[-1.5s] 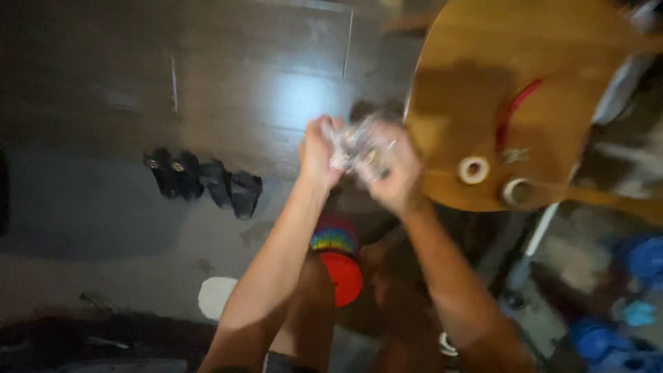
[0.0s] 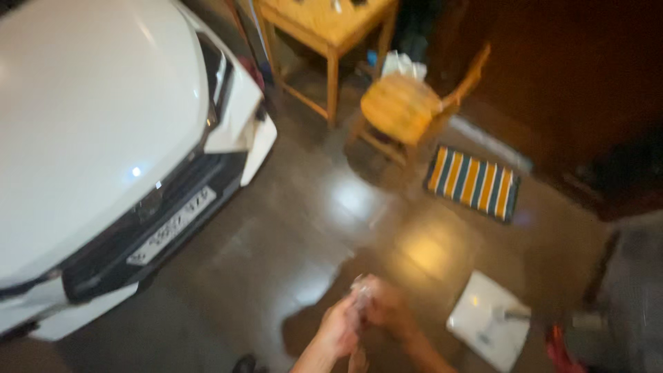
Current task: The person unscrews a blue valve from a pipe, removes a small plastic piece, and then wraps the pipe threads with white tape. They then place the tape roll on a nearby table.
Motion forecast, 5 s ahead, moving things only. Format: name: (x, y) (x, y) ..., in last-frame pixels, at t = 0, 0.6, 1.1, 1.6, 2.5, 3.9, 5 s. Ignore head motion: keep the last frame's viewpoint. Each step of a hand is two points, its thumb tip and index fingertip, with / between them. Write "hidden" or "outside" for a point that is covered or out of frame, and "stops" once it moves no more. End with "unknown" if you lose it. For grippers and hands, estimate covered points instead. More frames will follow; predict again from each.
crumpled clear plastic wrapping: (360, 294) (309, 135) (295, 53) (261, 48) hidden hidden hidden
clear plastic bag: hidden outside outside outside (233, 41) (233, 54) hidden
left hand: (355, 293)/(369, 291) (305, 132)/(317, 135) (290, 49)/(296, 53) (261, 45)/(267, 49) (232, 29)/(231, 40) (260, 53)/(258, 59) (436, 131)/(442, 137)
right hand: (365, 292)/(359, 281) (312, 126)/(308, 117) (306, 42)/(305, 35) outside (237, 47)/(238, 42) (239, 69)/(243, 75) (414, 292)/(430, 299)

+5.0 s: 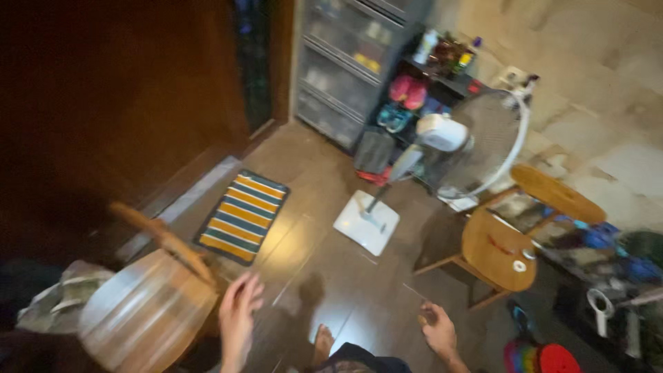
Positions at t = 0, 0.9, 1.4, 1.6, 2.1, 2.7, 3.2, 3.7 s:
folded dark navy cloth: hidden outside (470, 50) (493, 116) (559, 312) (491, 259) (499, 257) (499, 257)
left hand: (248, 289)/(249, 278) outside outside unknown

